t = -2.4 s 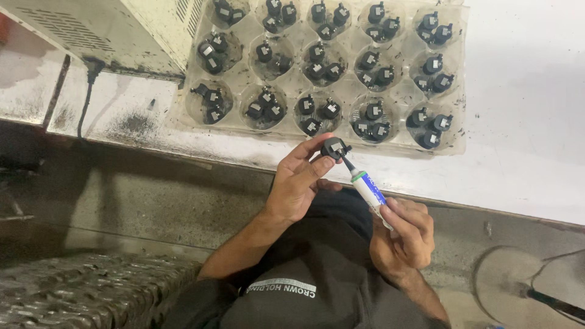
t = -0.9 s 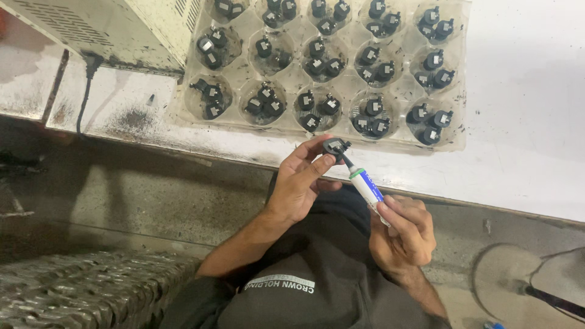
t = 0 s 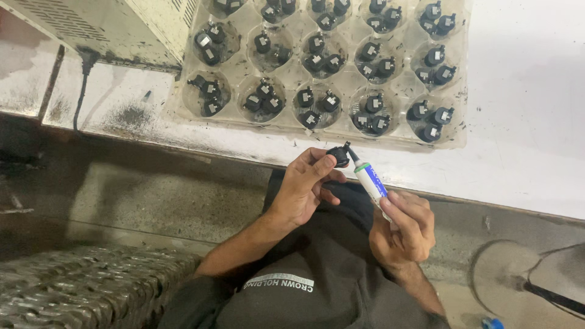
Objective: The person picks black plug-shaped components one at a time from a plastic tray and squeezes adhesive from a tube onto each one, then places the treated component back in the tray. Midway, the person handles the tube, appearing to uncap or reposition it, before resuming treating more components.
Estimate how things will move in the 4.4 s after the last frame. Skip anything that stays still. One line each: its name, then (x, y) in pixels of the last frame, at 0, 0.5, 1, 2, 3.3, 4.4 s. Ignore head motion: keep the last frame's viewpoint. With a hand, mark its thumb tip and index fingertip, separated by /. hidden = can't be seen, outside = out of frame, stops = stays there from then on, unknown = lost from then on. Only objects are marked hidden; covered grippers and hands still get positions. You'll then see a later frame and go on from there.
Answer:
white and blue adhesive tube: (371, 182) (369, 174) (366, 167) (370, 161) (441, 154) (477, 146)
black plug-shaped component: (338, 156) (336, 147) (332, 138) (308, 117) hidden (307, 10)
black plug-shaped component: (282, 54) (282, 54) (282, 54) (282, 54) (282, 54) (413, 114)
left hand: (328, 160)/(329, 155) (327, 152)/(328, 149) (323, 146)/(326, 143) (303, 125)/(305, 118) (305, 14)/(304, 16) (389, 110)/(397, 107)
right hand: (378, 200)/(384, 202) (376, 191)/(381, 192) (373, 184)/(380, 185) (376, 178)/(382, 176) (449, 176)/(461, 171) (483, 171)/(498, 167)

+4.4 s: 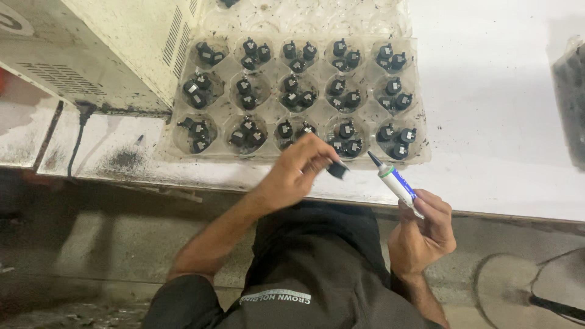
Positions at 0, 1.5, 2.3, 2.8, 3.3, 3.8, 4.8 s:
white and blue adhesive tube: (398, 185) (369, 187) (357, 189) (355, 200) (358, 199) (390, 189) (371, 198)
black plug-shaped component: (337, 169) (332, 153) (320, 155) (319, 163) (324, 173) (324, 171) (333, 174)
left hand: (327, 162)/(333, 159) (324, 165)/(329, 146) (314, 170)/(317, 148) (312, 175)/(316, 154) (315, 178)/(320, 169) (312, 174)/(320, 168) (324, 183)/(327, 172)
right hand: (406, 204)/(413, 201) (379, 205)/(386, 203) (367, 207)/(373, 204) (366, 214)/(372, 214) (368, 215)/(374, 216) (400, 204)/(414, 195) (379, 208)/(391, 204)

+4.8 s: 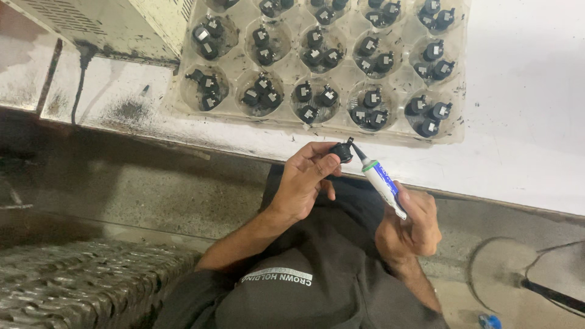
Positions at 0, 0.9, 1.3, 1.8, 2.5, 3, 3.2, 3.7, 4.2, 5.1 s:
white and blue adhesive tube: (381, 182) (374, 190) (373, 189) (374, 193) (378, 175) (388, 171) (393, 170) (390, 166) (376, 163) (385, 175)
black plug-shaped component: (342, 152) (338, 159) (337, 159) (335, 160) (269, 56) (277, 47) (266, 46) stops
black plug-shaped component: (270, 99) (270, 99) (270, 99) (270, 99) (270, 99) (270, 99) (270, 99) (266, 99) (247, 109) (356, 165)
left hand: (331, 160)/(335, 148) (327, 169)/(331, 155) (326, 168)/(330, 154) (319, 163)/(333, 158) (277, 58)/(272, 43) (282, 50)/(274, 46) (264, 63)/(256, 58) (270, 106)/(262, 93) (259, 109)/(251, 102) (346, 173)/(353, 156)
right hand: (389, 193)/(404, 192) (385, 200)/(397, 200) (384, 199)/(395, 199) (386, 204)/(396, 202) (390, 193)/(397, 183) (396, 186)/(409, 180) (400, 183)/(412, 177) (401, 180)/(413, 173) (385, 179)/(398, 171) (392, 187)/(408, 186)

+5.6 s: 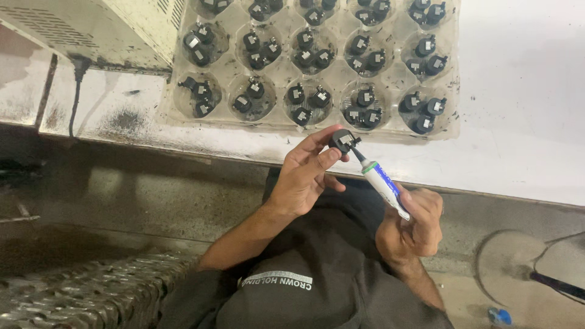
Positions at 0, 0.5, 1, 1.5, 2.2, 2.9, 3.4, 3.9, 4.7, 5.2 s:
white and blue adhesive tube: (382, 184) (379, 185) (378, 184) (374, 187) (368, 186) (363, 186) (352, 187) (352, 176) (364, 173) (360, 175)
black plug-shaped component: (344, 140) (341, 143) (341, 141) (338, 151) (330, 157) (326, 158) (312, 154) (241, 117) (235, 115) (235, 115)
left hand: (333, 154)/(339, 128) (331, 156)/(336, 130) (330, 154)/(336, 128) (325, 157)/(334, 143) (321, 161)/(324, 157) (317, 161)/(319, 156) (302, 155)/(309, 159) (252, 113)/(244, 104) unknown
right hand: (392, 194)/(404, 193) (392, 197)/(401, 193) (391, 195)/(400, 194) (388, 198)/(396, 199) (379, 199)/(389, 200) (374, 199)/(383, 201) (366, 199)/(371, 200) (365, 188)/(370, 185) (374, 187)/(384, 183) (371, 189)/(379, 185)

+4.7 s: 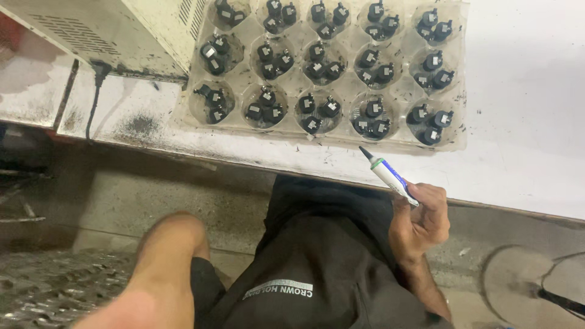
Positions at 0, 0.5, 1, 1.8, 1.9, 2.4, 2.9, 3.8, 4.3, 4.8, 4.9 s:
white and blue adhesive tube: (390, 177) (386, 179) (390, 181) (409, 172) (411, 170) (417, 168) (394, 177) (384, 188) (375, 189) stops
black plug-shaped component: (267, 97) (267, 97) (267, 97) (267, 97) (270, 97) (271, 95) (349, 172) (340, 148) stops
right hand: (400, 191)/(411, 187) (396, 193)/(407, 189) (400, 195)/(414, 192) (419, 192)/(427, 186) (419, 190)/(427, 184) (427, 187)/(433, 179) (404, 195)/(413, 196) (393, 205)/(404, 207) (385, 206)/(394, 209) stops

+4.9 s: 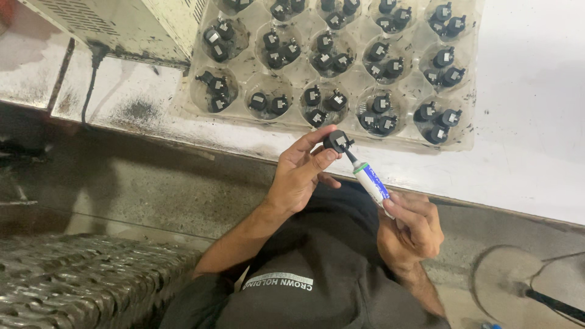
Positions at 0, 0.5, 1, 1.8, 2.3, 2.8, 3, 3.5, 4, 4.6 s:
white and blue adhesive tube: (371, 183) (369, 186) (368, 187) (380, 187) (429, 163) (378, 189) (370, 192) (365, 192) stops
black plug-shaped component: (337, 141) (333, 141) (335, 145) (330, 151) (321, 154) (315, 154) (321, 159) (325, 165) stops
left hand: (329, 155)/(331, 129) (325, 154)/(330, 129) (327, 155)/(333, 135) (321, 157)/(326, 143) (312, 157)/(320, 147) (308, 160)/(316, 148) (315, 169)/(320, 151) (321, 177)/(324, 155) stops
right hand: (379, 200)/(389, 203) (376, 202)/(385, 205) (375, 203)/(384, 207) (389, 202)/(399, 205) (431, 179)/(449, 171) (390, 207)/(401, 204) (377, 206)/(389, 210) (370, 205)/(382, 208) stops

